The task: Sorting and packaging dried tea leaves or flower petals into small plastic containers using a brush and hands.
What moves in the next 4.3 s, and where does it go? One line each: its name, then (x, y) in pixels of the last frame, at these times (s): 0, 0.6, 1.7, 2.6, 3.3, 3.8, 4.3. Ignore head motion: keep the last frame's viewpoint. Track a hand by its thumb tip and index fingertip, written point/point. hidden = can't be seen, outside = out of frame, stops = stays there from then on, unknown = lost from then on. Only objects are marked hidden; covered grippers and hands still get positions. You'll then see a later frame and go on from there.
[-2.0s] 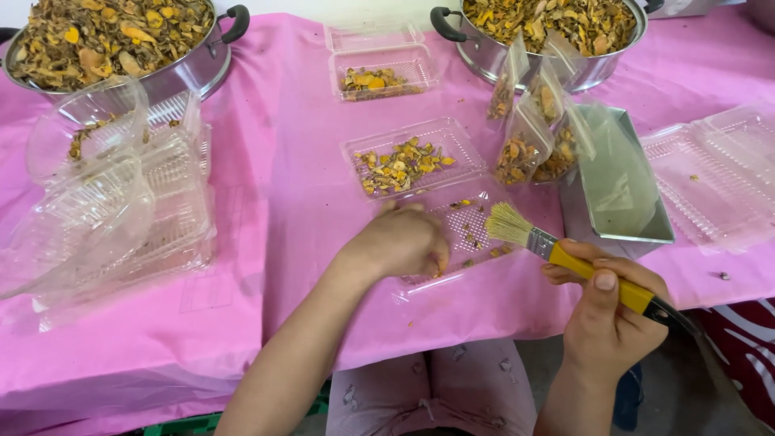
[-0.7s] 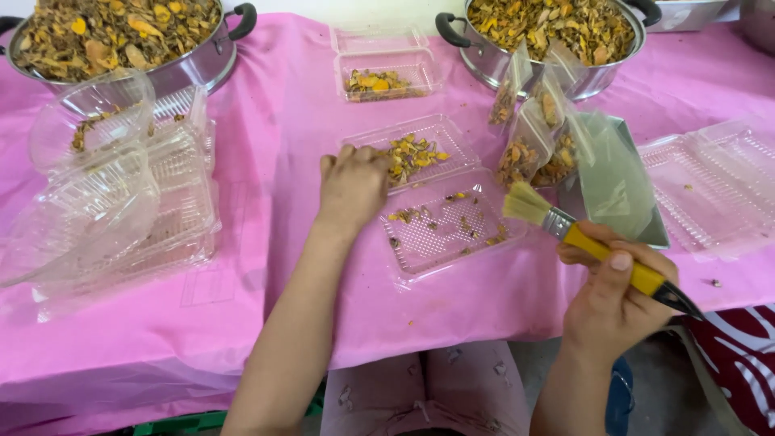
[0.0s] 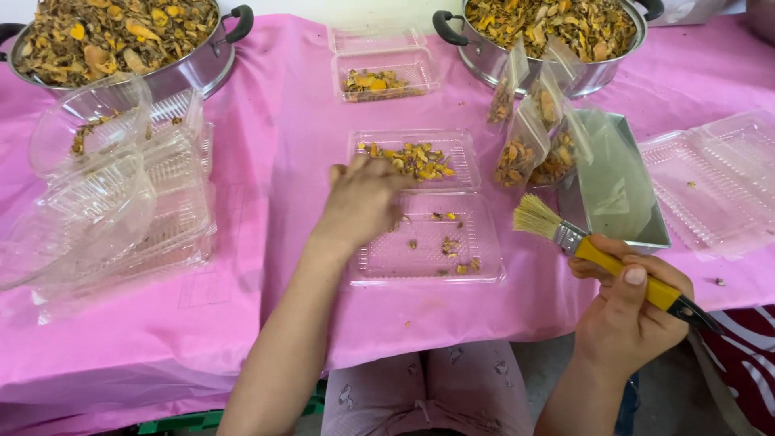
yellow-handled brush: (599, 256) (589, 264) (604, 272) (586, 261) (520, 251) (587, 255) (580, 261)
small dried yellow slice: (451, 217) hidden hidden (469, 218) (469, 191) hidden hidden
left hand: (391, 215)/(418, 189) (470, 261)/(470, 263) (473, 257)/(468, 255) (457, 223)/(457, 221) (462, 192)/(469, 185) (464, 257)/(471, 255) (472, 206)/(481, 200)
right hand: (638, 267)/(633, 259) (624, 280)/(620, 268) (636, 280)/(620, 267) (617, 274)/(606, 261) (539, 265)/(526, 243) (617, 264)/(602, 246) (605, 277)/(591, 259)

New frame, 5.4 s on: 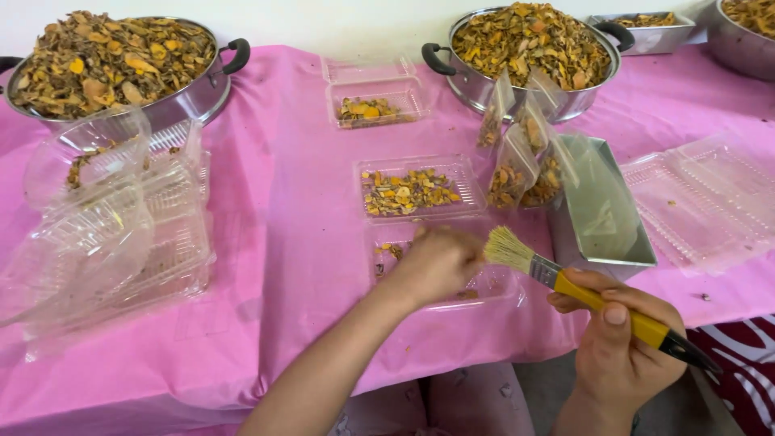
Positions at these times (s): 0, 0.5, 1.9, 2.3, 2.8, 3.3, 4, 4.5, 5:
yellow-handled brush: (579, 291) (551, 280) (545, 269) (516, 269) (556, 270) (568, 280) (540, 285) (594, 298) (596, 302)
left hand: (463, 266)/(469, 267) (442, 223)/(452, 210) (372, 233)/(381, 233) (426, 213)/(434, 199) (384, 230)/(383, 241) (369, 287)/(376, 294) (400, 180)/(398, 190) (388, 272)/(384, 278) (361, 280)/(371, 283)
right hand: (614, 309)/(601, 291) (577, 291)/(574, 276) (581, 267)/(570, 266) (546, 281)/(538, 270) (587, 280)/(589, 268) (603, 292)/(599, 281) (566, 303)/(560, 284) (627, 312)/(618, 298) (629, 312)/(615, 301)

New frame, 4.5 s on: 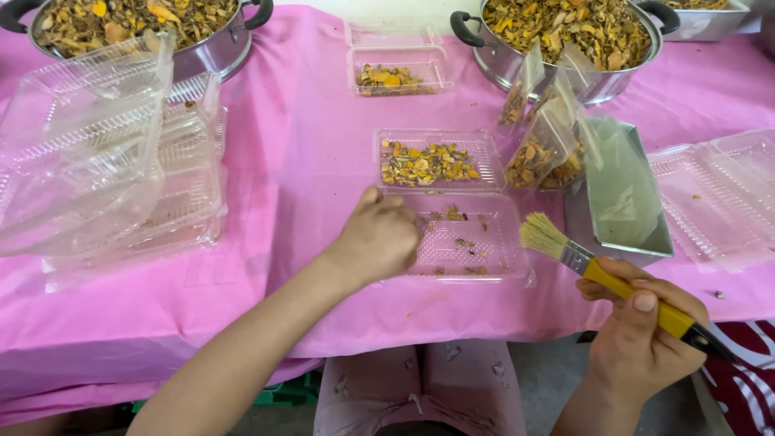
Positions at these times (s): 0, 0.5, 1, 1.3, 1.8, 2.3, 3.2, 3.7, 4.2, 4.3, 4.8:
yellow-handled brush: (609, 279) (611, 283) (532, 276) (539, 269) (575, 264) (573, 265) (572, 265) (579, 266) (596, 267) (598, 263) (606, 274)
left hand: (400, 241)/(395, 246) (372, 247)/(382, 251) (458, 221)/(463, 221) (468, 182)/(469, 179) (424, 179)/(428, 168) (442, 217)/(444, 216) (433, 211)/(440, 219) (448, 245)/(444, 246) (440, 216)/(434, 228) (433, 224)/(436, 230) (444, 235)/(444, 239)
right hand: (643, 293)/(634, 281) (644, 294)/(630, 285) (565, 297)/(553, 278) (564, 278)/(553, 267) (615, 265)/(601, 263) (611, 263)/(598, 262) (602, 266)/(596, 263) (611, 266)/(603, 266) (641, 286)/(633, 276) (644, 285)/(637, 276) (653, 301)/(652, 287)

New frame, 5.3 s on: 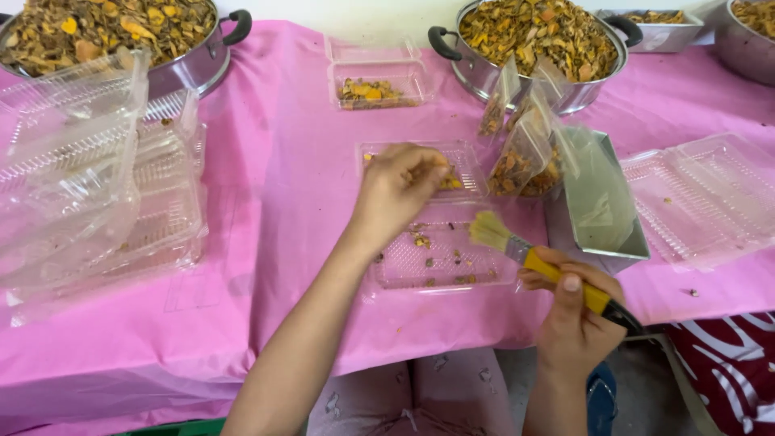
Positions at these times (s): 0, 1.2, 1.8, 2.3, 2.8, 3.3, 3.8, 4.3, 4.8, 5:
yellow-handled brush: (547, 270) (593, 281) (594, 286) (561, 276) (466, 281) (472, 257) (435, 255) stops
clear clamshell container with dried slices: (430, 208) (430, 208) (430, 208) (430, 208) (432, 205) (424, 197) (430, 203) (443, 219) (440, 209) (440, 209)
small empty clear zip bag: hidden hidden hidden hidden hidden hidden hidden (610, 181) (573, 95) (372, 98)
left hand: (440, 175)/(443, 177) (461, 258)/(458, 260) (462, 252)/(460, 257) (407, 160)/(408, 163) (371, 167)/(358, 167) (356, 173)/(355, 161) (359, 176)/(367, 159) (376, 181)/(372, 172) (459, 174)/(431, 102) (396, 129)/(387, 79)
right hand: (571, 277)/(559, 262) (638, 297)/(635, 288) (633, 308)/(629, 294) (584, 288)/(585, 276) (468, 317)/(466, 296) (448, 286)/(461, 255) (641, 252)/(656, 234) (631, 185)/(637, 176) (626, 133)/(620, 122) (404, 194)/(399, 173)

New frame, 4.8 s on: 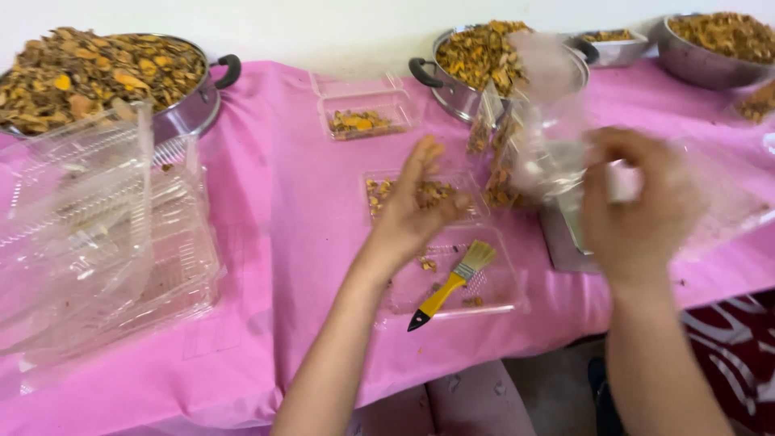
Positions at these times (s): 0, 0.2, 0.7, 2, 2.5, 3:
small empty clear zip bag: (551, 121) (372, 139) (391, 197) (403, 205) (393, 234) (375, 191)
left hand: (457, 199)/(422, 135) (400, 165)/(380, 119) (376, 231)/(416, 164) (389, 231)/(416, 165) (405, 236)/(432, 180) (394, 184)/(397, 147)
right hand: (601, 150)/(595, 142) (411, 223)/(404, 204) (403, 193)/(408, 136) (432, 218)/(419, 213) (444, 249)/(411, 235) (414, 174)/(399, 162)

